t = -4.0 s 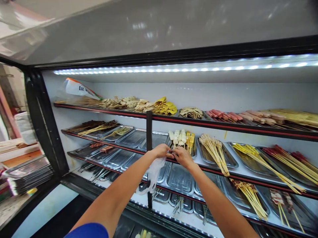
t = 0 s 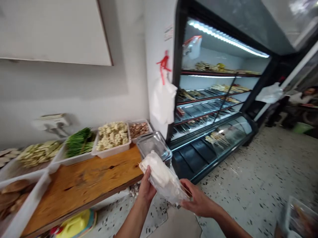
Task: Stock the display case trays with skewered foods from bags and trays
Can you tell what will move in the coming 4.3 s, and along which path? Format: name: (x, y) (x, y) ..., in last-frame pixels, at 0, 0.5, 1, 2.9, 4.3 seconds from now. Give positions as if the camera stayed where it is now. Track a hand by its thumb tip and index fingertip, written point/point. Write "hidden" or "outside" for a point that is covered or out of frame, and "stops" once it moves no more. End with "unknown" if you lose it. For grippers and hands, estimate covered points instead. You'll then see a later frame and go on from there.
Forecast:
translucent white plastic bag: (166, 180) (238, 153) (248, 124) (238, 106) (238, 104)
bunch of white food skewers: (159, 172) (234, 150) (244, 122) (237, 106) (238, 104)
left hand: (151, 167)/(157, 161) (214, 142)/(215, 140) (229, 121)/(229, 119) (226, 110)/(221, 110) (225, 109)/(219, 109)
right hand: (185, 201)/(179, 184) (279, 158)/(276, 162) (280, 120)/(280, 126) (250, 96)/(248, 98) (254, 95)/(252, 95)

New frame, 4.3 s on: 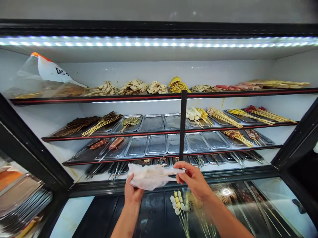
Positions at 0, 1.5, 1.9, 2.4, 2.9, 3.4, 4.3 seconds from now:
translucent white plastic bag: (153, 177) (151, 176) (149, 183) (155, 182) (153, 172) (154, 174) (159, 183)
bunch of white food skewers: (148, 177) (142, 173) (140, 179) (146, 179) (147, 175) (147, 171) (150, 177)
left hand: (135, 173)/(138, 166) (133, 172)/(130, 165) (134, 176)/(131, 170) (139, 177)/(137, 170) unknown
right hand: (179, 173)/(175, 168) (178, 170)/(180, 175) (176, 182)/(179, 189) (178, 176)/(181, 179) (179, 162)/(180, 162) (179, 165)/(177, 158) (175, 182)/(175, 184)

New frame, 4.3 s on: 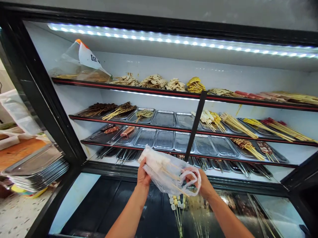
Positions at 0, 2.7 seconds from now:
translucent white plastic bag: (168, 173) (175, 176)
bunch of white food skewers: (160, 166) (177, 173)
left hand: (148, 158)/(151, 153) (177, 151)/(177, 147)
right hand: (185, 174)/(184, 177) (175, 183)/(174, 182)

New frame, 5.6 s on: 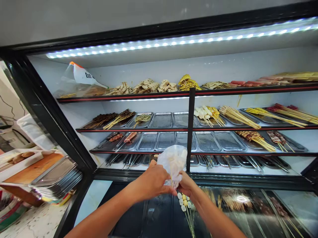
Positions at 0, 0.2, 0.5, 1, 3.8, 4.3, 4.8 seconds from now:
translucent white plastic bag: (172, 162) (173, 162) (172, 166) (173, 162) (170, 156) (162, 160) (160, 180)
bunch of white food skewers: (173, 166) (174, 165) (174, 163) (175, 161) (173, 161) (167, 166) (164, 172)
left hand: (178, 197)/(168, 187) (178, 185)/(167, 186) (173, 171)/(167, 180) (162, 173)/(164, 175) (157, 171)/(156, 171) (169, 174)/(170, 175) (148, 168)/(149, 167)

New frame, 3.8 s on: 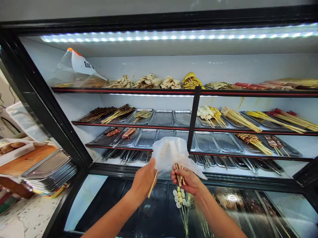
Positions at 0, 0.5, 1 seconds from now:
translucent white plastic bag: (172, 155) (163, 158) (160, 179)
bunch of white food skewers: (174, 161) (167, 165) (164, 171)
left hand: (157, 170)/(157, 170) (169, 174)/(170, 175) (147, 166)/(148, 165)

